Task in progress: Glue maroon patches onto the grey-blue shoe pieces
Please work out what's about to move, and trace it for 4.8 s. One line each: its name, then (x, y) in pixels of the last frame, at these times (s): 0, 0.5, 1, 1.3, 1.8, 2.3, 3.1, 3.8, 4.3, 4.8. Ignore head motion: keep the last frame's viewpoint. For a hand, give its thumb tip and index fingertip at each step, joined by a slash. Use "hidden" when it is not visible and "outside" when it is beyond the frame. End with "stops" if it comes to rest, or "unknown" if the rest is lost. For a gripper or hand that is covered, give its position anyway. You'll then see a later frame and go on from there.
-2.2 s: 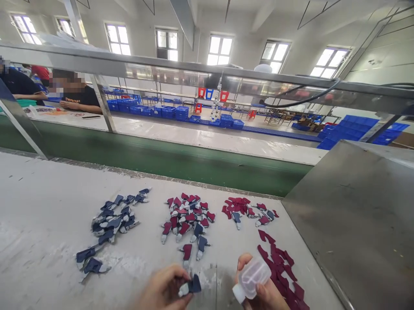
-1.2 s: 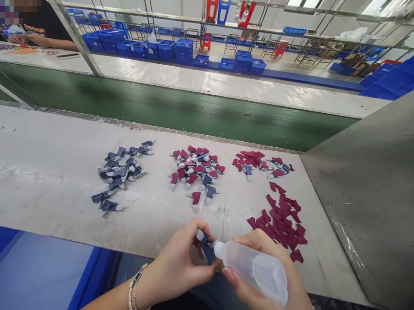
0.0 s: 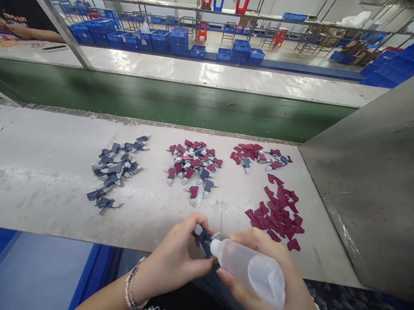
clear plastic glue bottle: (250, 270) (252, 280) (249, 277) (251, 277) (252, 278) (253, 281) (286, 242) (235, 198) stops
grey-blue shoe piece: (206, 240) (204, 237) (206, 243) (206, 242) (204, 239) (204, 239) (198, 236) (199, 207) (183, 214) (186, 217)
left hand: (212, 259)/(210, 236) (208, 251)/(206, 230) (208, 260)/(210, 236) (208, 259)/(209, 236) (209, 253)/(206, 231) (208, 250)/(208, 230) (211, 250)/(200, 229) (202, 213)/(206, 202) (189, 218)/(184, 209) (198, 224)/(187, 210)
right hand: (221, 264)/(227, 256) (222, 274)/(232, 272) (221, 272)/(226, 269) (222, 272)/(227, 267) (224, 275)/(237, 282) (227, 275)/(237, 278) (256, 240)/(260, 218) (242, 178)/(241, 171) (225, 162)/(226, 157) (243, 204)/(243, 196)

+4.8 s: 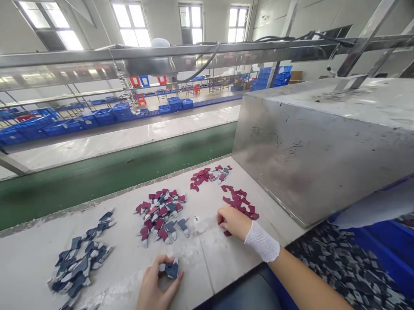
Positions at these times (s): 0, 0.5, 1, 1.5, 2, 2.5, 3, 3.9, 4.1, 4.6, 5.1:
grey-blue shoe piece: (170, 270) (173, 284) (180, 279) (181, 274) (182, 271) (179, 272) (182, 269) (187, 291) (189, 287) (185, 292) (184, 290)
maroon patch: hidden hidden (219, 240) (191, 277) (186, 270) (185, 271) (182, 278) hidden hidden (191, 301) (190, 298)
left hand: (182, 269)/(172, 262) (191, 289)/(171, 280) (190, 290)/(178, 277) (190, 282)/(179, 273) (191, 281)/(181, 269) (191, 282)/(183, 267) (189, 283)/(182, 275) (193, 298)/(189, 289) (196, 301)/(189, 281) (198, 309)/(190, 273) (196, 304)/(189, 272)
right hand: (215, 223)/(214, 217) (216, 224)/(216, 220) (219, 244)/(223, 249) (194, 277)/(193, 279) (188, 267)/(192, 269) (185, 267)/(192, 265) (185, 269)/(184, 272) (189, 295)/(191, 306) (190, 294)/(189, 297) (193, 290)/(196, 300) (194, 286)/(192, 293)

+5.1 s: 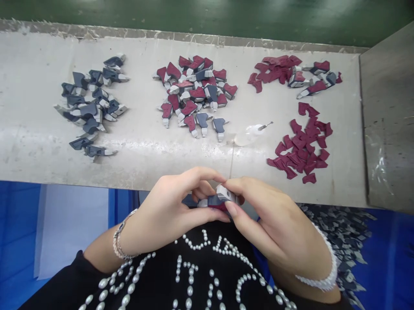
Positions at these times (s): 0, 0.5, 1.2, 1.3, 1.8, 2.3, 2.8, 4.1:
clear plastic glue bottle: (253, 132) (253, 132) (243, 133) (243, 133) (280, 161) (295, 170) (302, 188) (274, 229)
grey-blue shoe piece: (217, 199) (214, 186) (205, 112) stops
grey-blue shoe piece: hidden hidden (101, 107) (107, 107) (115, 100) (185, 166) (204, 168) (208, 186)
left hand: (223, 211)/(227, 183) (222, 198)/(220, 176) (115, 107)/(113, 98) (115, 115)/(118, 105) (131, 106)/(130, 110) (198, 176)/(190, 162) (209, 169)/(212, 153) (219, 201)/(213, 178)
right hand: (231, 201)/(224, 203) (218, 191)/(214, 200) (234, 137)/(234, 126) (233, 135)/(235, 125) (276, 170)/(261, 144) (283, 182)/(268, 154) (266, 198)/(269, 171) (225, 217)/(242, 206)

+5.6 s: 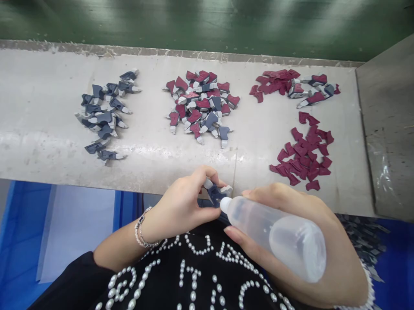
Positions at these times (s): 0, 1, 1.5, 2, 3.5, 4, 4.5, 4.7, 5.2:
clear plastic glue bottle: (275, 234) (281, 245) (282, 244) (287, 246) hidden (306, 235) (351, 203) (274, 166) (240, 159)
grey-blue shoe piece: (216, 193) (217, 193) (215, 188) (214, 189) (212, 187) (213, 188) (203, 187) (199, 189) (202, 175)
left hand: (217, 208)/(217, 185) (220, 207)/(217, 184) (222, 199)/(215, 180) (222, 199)/(214, 180) (225, 200)/(214, 178) (225, 202)/(213, 180) (223, 215)/(202, 180) (219, 217)/(196, 183) (209, 181)/(199, 169)
right hand: (227, 223)/(249, 221) (229, 231)/(268, 236) stops

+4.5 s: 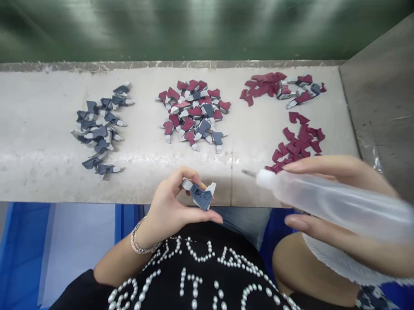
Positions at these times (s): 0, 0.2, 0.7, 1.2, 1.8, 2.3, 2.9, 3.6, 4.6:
clear plastic glue bottle: (336, 205) (266, 171) (235, 163) stops
grey-blue shoe piece: (201, 195) (196, 197) (199, 183) (208, 200) (210, 201) (207, 217) (205, 219) (213, 191) (206, 204)
maroon patch: hidden hidden hidden (287, 162) (239, 231) (213, 217) (210, 220) (213, 195) hidden
left hand: (222, 222)/(198, 188) (218, 224)/(192, 192) (206, 188)/(195, 177) (219, 211)/(203, 195) (217, 210)/(202, 202) (219, 219)/(207, 212) (220, 241)/(207, 224) (214, 203)/(209, 189) (209, 208)/(208, 208)
right hand: (281, 207)/(285, 166) (259, 182)/(264, 155) (260, 173)/(260, 153) (281, 152)/(279, 153) (245, 253)/(240, 212) (219, 239)/(229, 216) (215, 236)/(216, 200) (224, 199)/(212, 194) (212, 209)/(209, 218)

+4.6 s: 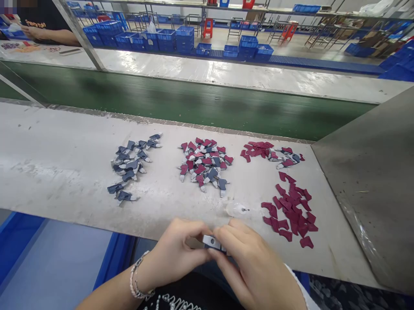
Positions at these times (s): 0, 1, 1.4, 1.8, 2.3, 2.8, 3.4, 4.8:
clear plastic glue bottle: (238, 210) (240, 202) (273, 227) (290, 238) (290, 238) (282, 241) (267, 252) (267, 266)
grey-blue shoe piece: hidden (135, 167) (185, 188) (205, 215) (210, 211) (213, 214) (216, 231) (216, 232)
left hand: (215, 248)/(214, 247) (140, 171)/(138, 162) (190, 187)/(189, 187) (214, 226)/(214, 205) (212, 210)/(219, 204) (211, 211)/(212, 196) (229, 250)/(222, 216) (226, 254)/(222, 215)
right hand: (218, 247)/(216, 257) (234, 204)/(231, 194) (261, 234)/(255, 210) (283, 252)/(277, 223) (297, 255)/(265, 222) (256, 248)/(259, 225) (223, 242)/(231, 224) (231, 259)/(247, 252)

